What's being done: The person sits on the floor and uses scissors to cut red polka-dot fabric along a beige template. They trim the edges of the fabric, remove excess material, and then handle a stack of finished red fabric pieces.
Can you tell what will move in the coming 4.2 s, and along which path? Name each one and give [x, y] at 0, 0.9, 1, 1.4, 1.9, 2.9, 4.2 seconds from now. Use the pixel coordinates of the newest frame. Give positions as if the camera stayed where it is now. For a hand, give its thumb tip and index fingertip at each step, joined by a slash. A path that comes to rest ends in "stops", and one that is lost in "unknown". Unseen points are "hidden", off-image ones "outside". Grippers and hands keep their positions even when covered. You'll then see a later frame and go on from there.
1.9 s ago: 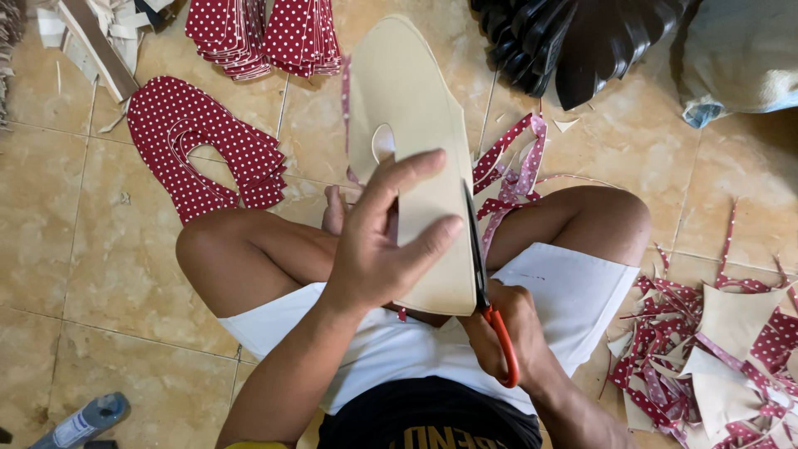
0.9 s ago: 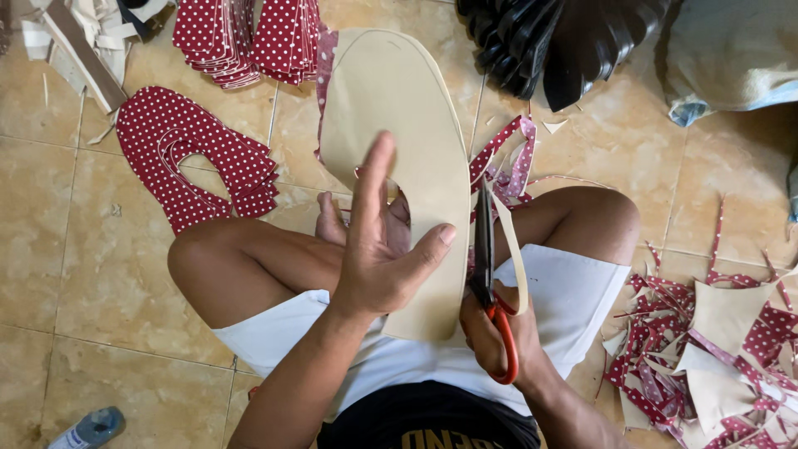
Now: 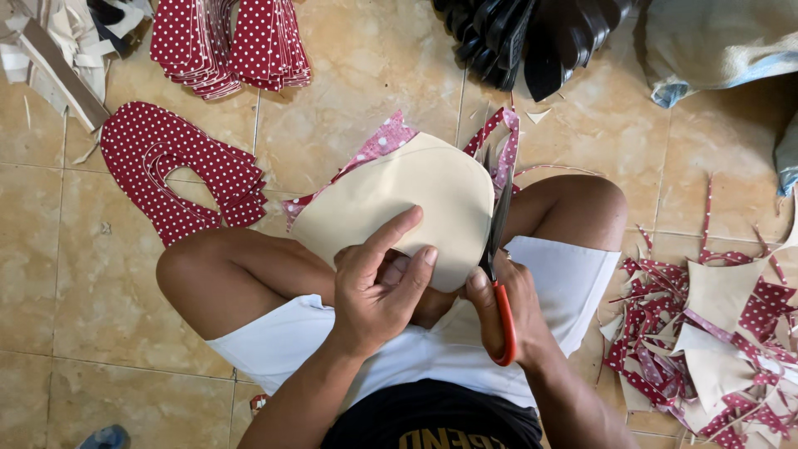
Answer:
red-handled scissors: [494, 274] [494, 289] [497, 298] [487, 294] [532, 283] [555, 238] [478, 320]
polka-dot fabric piece with beige backing: [405, 206] [394, 219] [390, 215] [396, 222] [390, 224] [421, 257] [385, 204]
left hand: [431, 253]/[417, 211] [409, 253]/[413, 229] [400, 249]/[404, 221] [424, 264]/[426, 237] [416, 272]/[427, 252] [437, 302]/[452, 287] [434, 262]/[426, 239]
right hand: [473, 270]/[467, 269] [484, 308]/[485, 302] [489, 318]/[493, 312] [477, 313]/[480, 297] [491, 298]/[491, 273] [485, 258]/[500, 247] [462, 335]/[465, 322]

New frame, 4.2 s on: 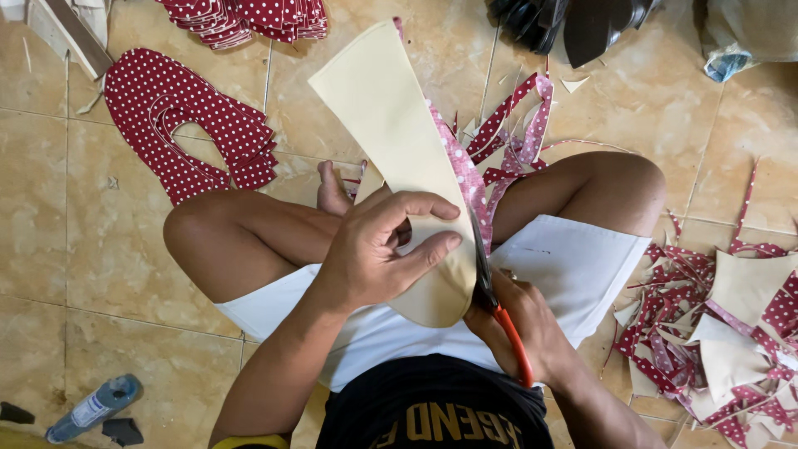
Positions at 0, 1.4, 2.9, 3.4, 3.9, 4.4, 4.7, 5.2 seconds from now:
red-handled scissors: [490, 297] [498, 271] [549, 263] [521, 238] [545, 232] [438, 145] [404, 112] [456, 78]
polka-dot fabric piece with beige backing: [401, 168] [443, 168] [460, 215] [160, 156] [167, 150] [185, 161] hidden hidden
left hand: [453, 238]/[445, 212] [472, 237]/[459, 176] [440, 323]/[431, 183] [118, 188]/[105, 169] [168, 175]/[111, 178] [190, 204]/[148, 208] [248, 66]/[201, 34] [330, 76]/[272, 34]
right hand: [472, 312]/[476, 297] [475, 278]/[471, 261] [498, 269]/[498, 272] [496, 253]/[479, 254] [488, 254]/[514, 240] [435, 166]/[465, 151] [398, 142]/[421, 111] [442, 98]/[453, 72]

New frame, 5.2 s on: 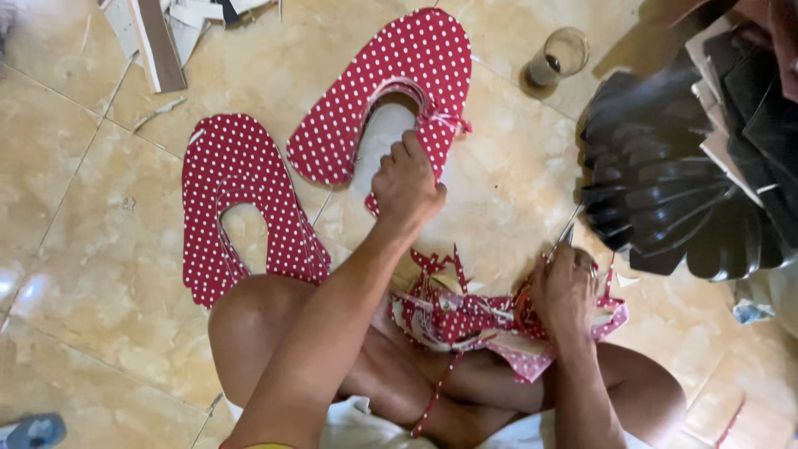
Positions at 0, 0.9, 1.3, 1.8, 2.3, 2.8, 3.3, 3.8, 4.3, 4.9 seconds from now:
red-handled scissors: [561, 249] [555, 305] stops
thin stack of polka-dot fabric pieces: [243, 197] [243, 197] [243, 197] [243, 197] [241, 202] [279, 206] [509, 205] [480, 166] [427, 169] [428, 182]
thick stack of polka-dot fabric pieces: [393, 100] [421, 162] [427, 199] [427, 219] [427, 219] [427, 219] [427, 219] [427, 219] [423, 206] [424, 204]
polka-dot fabric tie strip: [449, 122] [458, 187] [545, 211] [520, 251] stops
left hand: [438, 186]/[404, 129] [474, 238]/[440, 179] [489, 249]/[463, 187] [244, 209]/[207, 171] [230, 255]/[173, 245] [238, 298]/[156, 279] [375, 277]/[311, 205] [417, 209]/[359, 163] [403, 214]/[356, 154] [463, 241]/[435, 219]
right hand: [537, 255]/[554, 237] [465, 198]/[469, 185] [644, 210]/[613, 216] [596, 335]/[598, 329] [531, 340]/[539, 326] [358, 333]/[418, 237] [505, 279]/[590, 244] [466, 240]/[527, 219] [438, 242]/[497, 222] [485, 232]/[463, 220]

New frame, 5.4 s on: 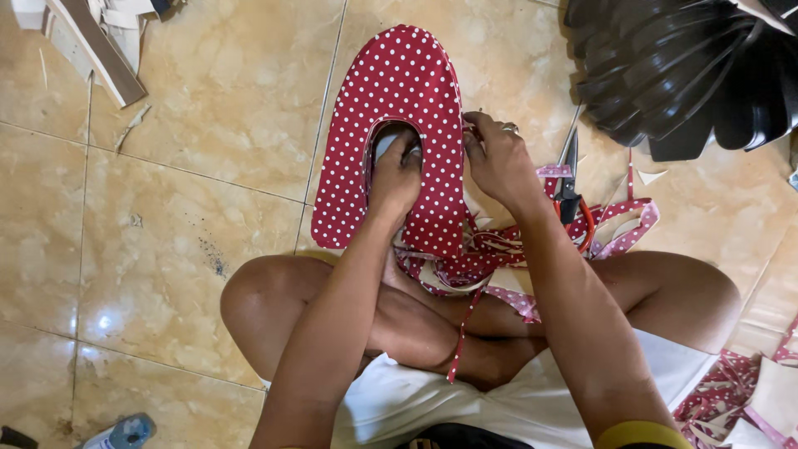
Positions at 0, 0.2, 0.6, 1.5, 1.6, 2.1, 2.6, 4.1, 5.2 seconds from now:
polka-dot fabric tie strip: [474, 127] [472, 134] [512, 185] [520, 184] [517, 189] [499, 176] [384, 151] [458, 126] [470, 138]
left hand: [415, 151]/[414, 133] [411, 152]/[414, 142] [413, 145]/[411, 140] [411, 157]/[412, 152] [411, 160]/[405, 143] [397, 171]/[403, 160] [404, 145]/[410, 128] [437, 162]/[444, 119] [402, 150]/[402, 143]
right hand: [468, 138]/[467, 117] [457, 136]/[475, 114] [424, 161]/[427, 119] [435, 152]/[449, 111] [436, 155]/[470, 110] [437, 170]/[454, 117] [469, 162]/[478, 131] [465, 127]/[471, 113] [503, 137]/[502, 139]

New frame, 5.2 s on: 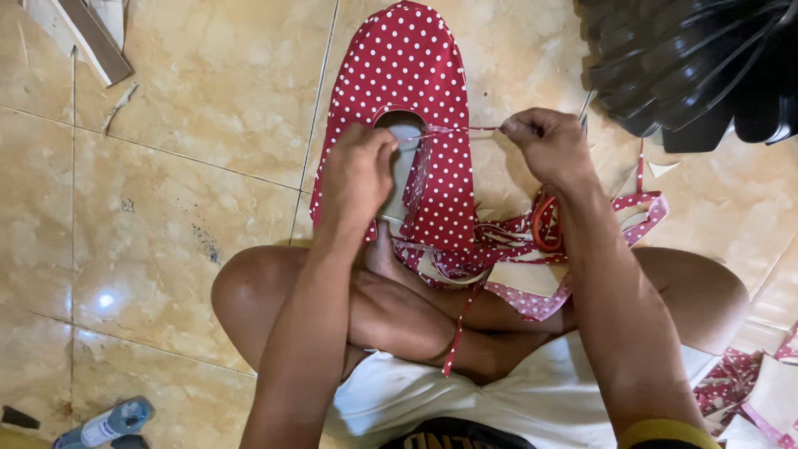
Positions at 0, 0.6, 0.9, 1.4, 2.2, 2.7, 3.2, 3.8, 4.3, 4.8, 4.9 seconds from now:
left hand: [396, 141]/[397, 134] [452, 157]/[441, 126] [446, 150]/[456, 137] [441, 126]/[451, 134] [434, 125]/[438, 124] [436, 132]/[442, 113] [445, 144]/[429, 101] [435, 148]/[445, 133] [441, 143]/[441, 126] [387, 151]/[350, 111] [366, 152]/[296, 106]
right hand: [503, 127]/[502, 129] [479, 155]/[495, 113] [470, 129]/[469, 117] [497, 109]/[488, 115] [479, 133]/[478, 131] [475, 154]/[455, 152] [456, 124]/[459, 124] [463, 128]/[454, 136] [456, 134]/[454, 137] [468, 150]/[486, 134] [444, 172]/[458, 162]

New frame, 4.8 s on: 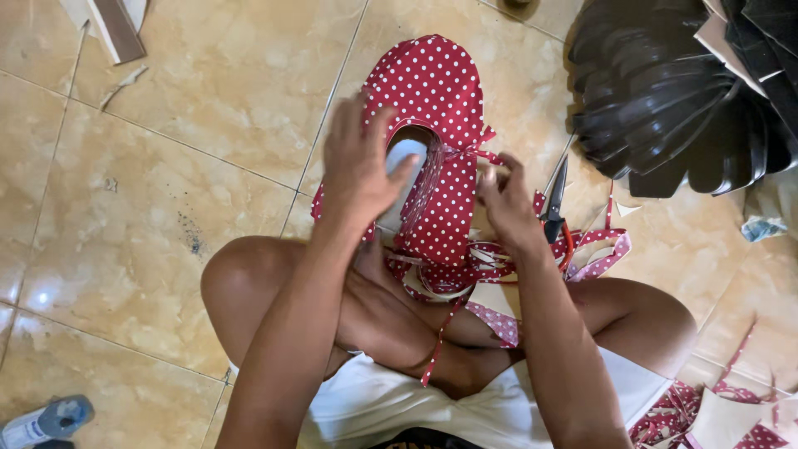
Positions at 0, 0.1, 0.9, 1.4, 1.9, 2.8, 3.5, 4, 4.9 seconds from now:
red-handled scissors: [555, 218] [555, 218] [555, 218] [555, 218] [555, 218] [569, 249] [646, 321] [649, 303] [677, 448]
thin stack of polka-dot fabric pieces: [421, 115] [415, 122] outside outside outside hidden hidden hidden hidden
thick stack of polka-dot fabric pieces: [419, 140] [416, 146] outside outside outside stops
polka-dot fabric tie strip: [478, 150] [478, 150] outside outside outside hidden hidden hidden hidden
bunch of polka-dot fabric scraps: [496, 272] [496, 272] [496, 272] [496, 272] [496, 272] [522, 292] [545, 306] [580, 294] [734, 421]
left hand: [408, 160]/[381, 118] [388, 159]/[328, 109] [118, 131]/[134, 103] [218, 139]/[223, 122] [428, 267]/[402, 206] [498, 326]/[498, 270] [494, 325]/[533, 288] [494, 317]/[492, 284] [610, 272]/[615, 259]
right hand: [479, 169]/[495, 158] [454, 187]/[465, 181] outside outside [580, 331]/[597, 315] [570, 294]/[579, 279] [652, 366]/[674, 344] [664, 331]/[695, 329] outside

